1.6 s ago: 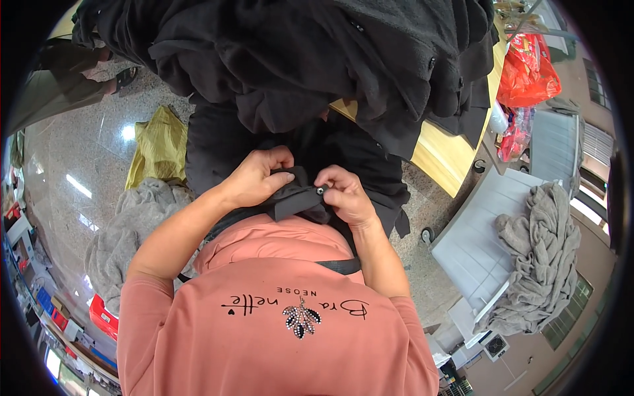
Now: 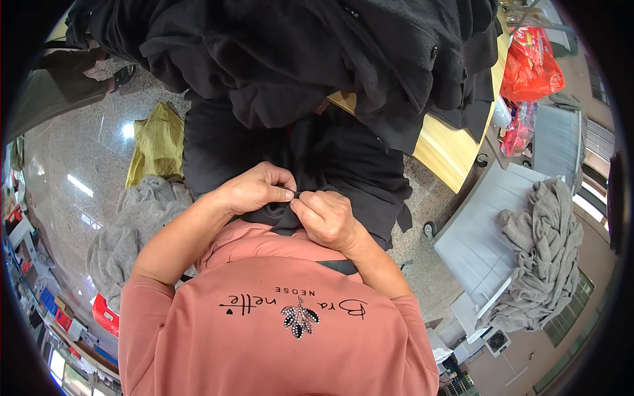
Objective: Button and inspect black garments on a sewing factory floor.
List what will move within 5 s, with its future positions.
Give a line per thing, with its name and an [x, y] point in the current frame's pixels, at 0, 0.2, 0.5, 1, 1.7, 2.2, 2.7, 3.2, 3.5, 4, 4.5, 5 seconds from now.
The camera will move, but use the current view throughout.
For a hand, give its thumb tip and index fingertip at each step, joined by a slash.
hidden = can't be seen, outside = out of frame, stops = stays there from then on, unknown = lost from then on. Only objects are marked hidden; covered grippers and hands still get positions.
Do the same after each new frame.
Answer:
black buttoned shirt: [322, 184] [322, 183] [322, 180] [342, 177] [332, 172] [346, 181] [427, 260] [403, 244] [403, 244] hidden hidden hidden
black buttoned shirt: hidden hidden hidden hidden hidden hidden [246, 144] [246, 144] [246, 144] [234, 157] [359, 243] [282, 199]
left hand: [292, 197]/[294, 199] [292, 208]/[295, 201] [293, 207]/[294, 196] [292, 204]/[293, 196] [294, 190]/[298, 186] [303, 180]/[310, 179] [390, 373]/[397, 368] [368, 220]/[379, 206] [219, 144]/[211, 121] [216, 196]/[223, 177] [304, 271]/[314, 249] [218, 196]/[216, 189]
right hand: [295, 223]/[299, 206] [299, 214]/[303, 202] [308, 207]/[304, 203] [304, 202]/[302, 191] [310, 195]/[313, 193] [316, 232]/[322, 227] [428, 249]/[450, 259] [333, 267]/[334, 265] [366, 238]/[366, 236] [292, 146]/[296, 112] [461, 290]/[445, 281] [310, 214]/[317, 186]

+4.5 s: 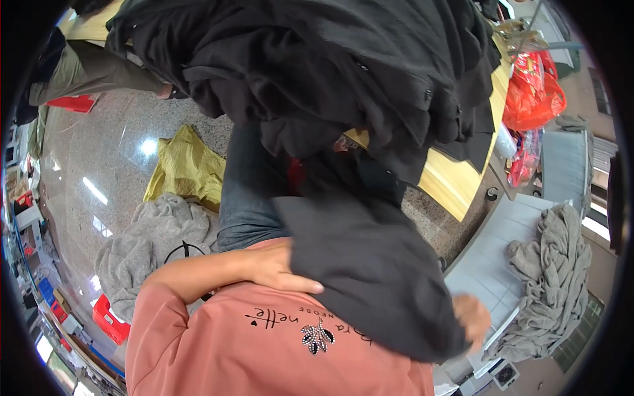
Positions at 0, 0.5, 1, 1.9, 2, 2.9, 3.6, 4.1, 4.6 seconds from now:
black buttoned shirt: [367, 262] [301, 219] [308, 204] [289, 209] [303, 204] [324, 207] [334, 204] [346, 207] [333, 207]
left hand: [315, 288]/[325, 270] [243, 213]/[242, 207] [250, 197]/[245, 191] [185, 214]/[175, 220] [209, 227]/[200, 213] [296, 214]/[302, 214] [302, 210]/[304, 215] [303, 211]/[309, 215] [302, 225]/[304, 222]
right hand: [463, 310]/[448, 303] [324, 238]/[332, 212] [300, 236]/[292, 229] [304, 224]/[292, 211] [296, 231]/[283, 211] [321, 226]/[312, 216] [299, 237]/[293, 229] [300, 236]/[296, 226] [315, 240]/[313, 237]

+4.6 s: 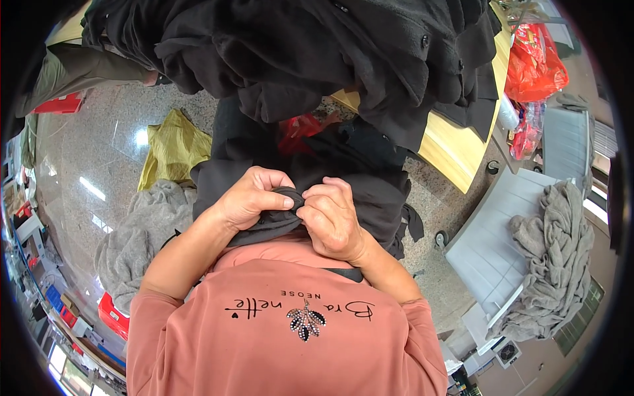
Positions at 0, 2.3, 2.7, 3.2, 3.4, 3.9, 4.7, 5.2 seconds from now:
black buttoned shirt: [322, 178] [316, 177] [316, 176] [306, 191] [298, 191] [316, 176] stops
left hand: [291, 201]/[294, 197] [294, 196]/[298, 192] [290, 196]/[296, 189] [278, 181]/[283, 174] [272, 174]/[274, 164] [257, 169]/[263, 161] [260, 192]/[265, 189] [277, 193]/[280, 191]
right hand: [306, 216]/[303, 213] [307, 200]/[310, 196] [311, 193]/[311, 189] [325, 187]/[325, 180] [313, 189]/[306, 173] [279, 201]/[280, 184] [289, 202]/[283, 196] [287, 211]/[282, 203]

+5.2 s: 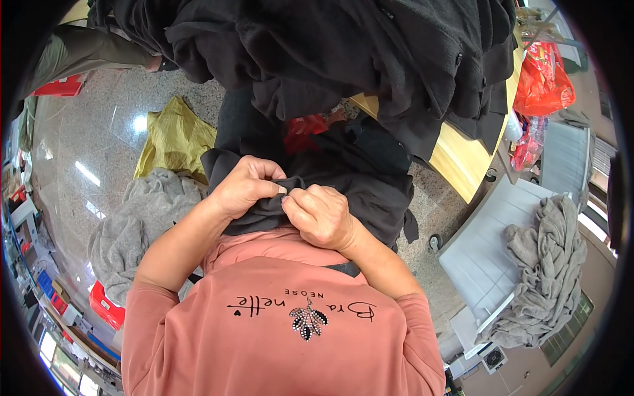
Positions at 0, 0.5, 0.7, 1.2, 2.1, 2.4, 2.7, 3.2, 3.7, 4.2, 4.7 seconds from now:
black buttoned shirt: [322, 178] [321, 178] [322, 177] [323, 178] [333, 179] [334, 176] [327, 177] [323, 174] [302, 190] [294, 188] [328, 189]
left hand: [283, 190]/[286, 189] [282, 190]/[285, 188] [285, 190]/[287, 188] [278, 192]/[284, 191] [281, 196]/[285, 191] [279, 196]/[285, 188] [279, 197]/[286, 190] [284, 185]/[292, 179] [267, 162]/[271, 159] [264, 177]/[261, 173] [242, 177]/[246, 170]
right hand: [293, 210]/[289, 202] [294, 213]/[288, 204] [293, 210]/[292, 204] [294, 210]/[294, 201] [299, 197]/[291, 192] [303, 198]/[294, 187] [305, 202]/[296, 193] [305, 196]/[306, 193] [315, 188]/[318, 181] [299, 186]/[302, 170] [269, 188]/[265, 175]

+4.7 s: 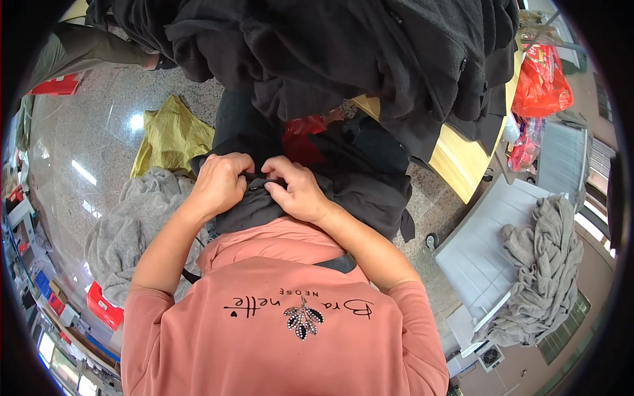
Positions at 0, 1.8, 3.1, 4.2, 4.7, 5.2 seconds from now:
left hand: [241, 177]/[246, 170] [248, 183]/[241, 189] [271, 176]/[278, 159] [268, 180]/[270, 180] [276, 200]/[277, 198] [277, 200]/[276, 201]
right hand: [268, 188]/[264, 175] [279, 202]/[264, 193] [287, 208]/[277, 198] [289, 211]/[284, 206] [285, 222]/[281, 213] [286, 215]/[284, 210]

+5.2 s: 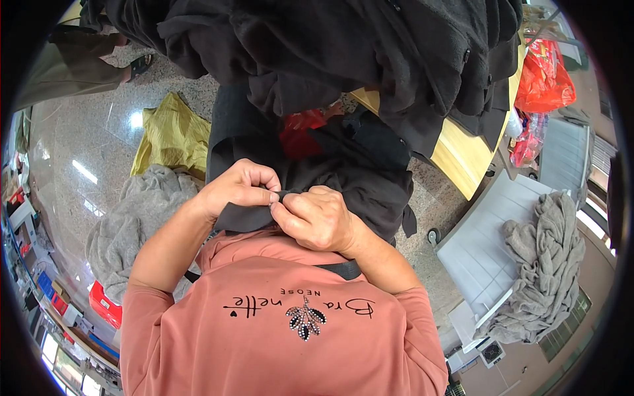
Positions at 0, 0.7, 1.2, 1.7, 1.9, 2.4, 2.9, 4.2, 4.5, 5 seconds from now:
black buttoned shirt: [332, 181] [338, 183] [338, 184] [338, 184] [341, 184] [356, 185] [446, 239] [415, 232] stops
stack of black shirts: [323, 49] [323, 49] [323, 49] [323, 49] [323, 49] [323, 49] [323, 49] [323, 49] outside [341, 28]
left hand: [275, 197]/[274, 198] [271, 210]/[271, 196] [271, 203]/[269, 196] [269, 202]/[269, 197] [266, 191]/[268, 189] [282, 202]/[279, 187] [372, 145]/[391, 126] [403, 84]/[475, 49] unknown
right hand: [283, 213]/[281, 208] [285, 204]/[284, 201] [280, 204]/[284, 195] [281, 205]/[287, 200] [283, 196]/[292, 194] [300, 177]/[298, 173] [330, 256]/[337, 252] [367, 234]/[370, 235] [311, 190]/[313, 150] [331, 163]/[322, 141]

